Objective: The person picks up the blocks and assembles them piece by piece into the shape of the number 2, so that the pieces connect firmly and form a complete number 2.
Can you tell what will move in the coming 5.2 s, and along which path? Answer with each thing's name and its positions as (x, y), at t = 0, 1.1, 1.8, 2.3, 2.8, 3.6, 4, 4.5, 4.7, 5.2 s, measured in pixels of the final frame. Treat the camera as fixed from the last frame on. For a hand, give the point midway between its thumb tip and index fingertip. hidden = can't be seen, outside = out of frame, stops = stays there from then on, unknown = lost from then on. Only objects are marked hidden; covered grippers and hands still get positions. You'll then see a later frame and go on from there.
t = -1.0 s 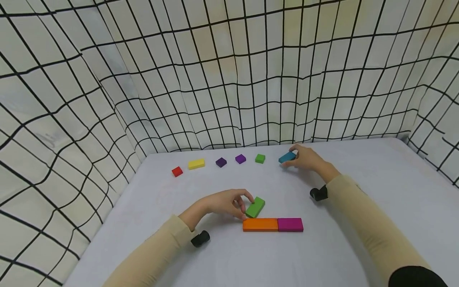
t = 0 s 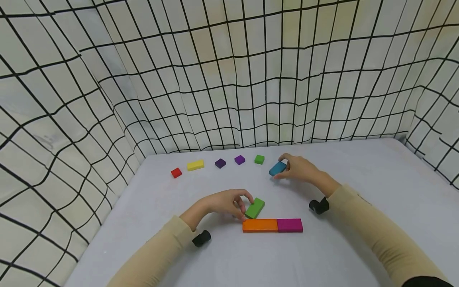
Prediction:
blue rectangular block: (278, 169) (271, 184) (267, 188) (266, 190) stops
right hand: (268, 169) (260, 184) (257, 189) (256, 191) stops

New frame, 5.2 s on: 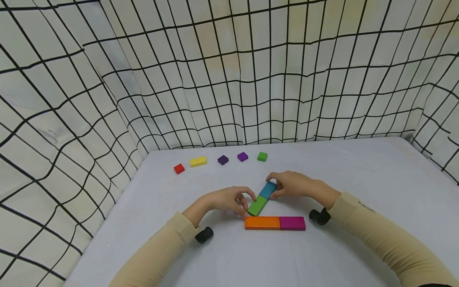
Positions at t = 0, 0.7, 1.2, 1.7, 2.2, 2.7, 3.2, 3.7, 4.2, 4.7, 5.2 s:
small green square block: (263, 157) (263, 157) (263, 157) (263, 157) (263, 157) (263, 157) (263, 157) (263, 156) (264, 155) (268, 157) (272, 160)
right hand: (259, 190) (261, 188) (266, 177) (264, 163) (263, 160) (260, 156) (256, 158) (256, 157) (258, 155) (262, 158) (266, 160)

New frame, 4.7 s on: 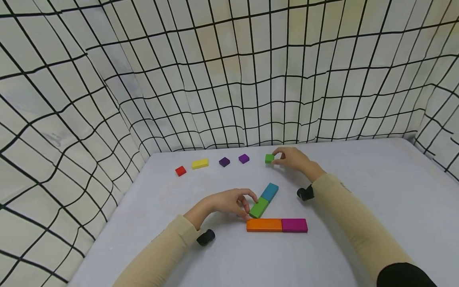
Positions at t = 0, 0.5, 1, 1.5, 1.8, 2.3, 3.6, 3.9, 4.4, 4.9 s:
small green square block: (270, 159) (273, 161) (275, 163) (279, 169) (279, 170) (278, 175) (275, 180) stops
right hand: (264, 159) (267, 161) (269, 163) (274, 169) (274, 171) (271, 176) (269, 180) stops

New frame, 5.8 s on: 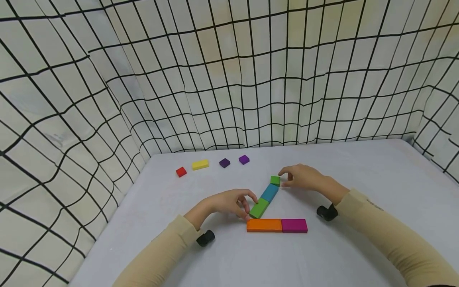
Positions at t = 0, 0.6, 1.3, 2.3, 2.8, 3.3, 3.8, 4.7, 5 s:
small bright purple block: (244, 159) (244, 159) (244, 159) (244, 159) (245, 159) (245, 159) (246, 159) (251, 160) (255, 162)
left hand: (245, 211) (239, 192) (236, 170) (234, 155) (236, 156) (235, 159) (237, 157) (242, 161) (246, 161)
right hand: (271, 181) (274, 186) (270, 209) (266, 211) stops

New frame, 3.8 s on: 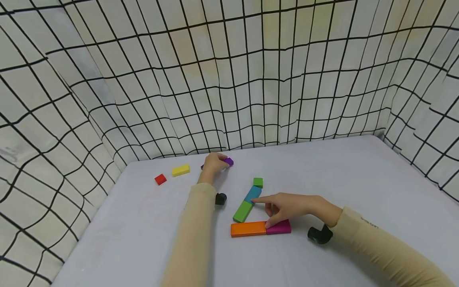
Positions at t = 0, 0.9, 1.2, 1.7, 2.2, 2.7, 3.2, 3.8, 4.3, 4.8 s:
small bright purple block: (228, 162) (233, 163) (237, 165) (243, 167) (247, 171) (249, 172) (251, 173) stops
left hand: (219, 161) (224, 164) (228, 164) (233, 167) (237, 170) (240, 171) (242, 172) stops

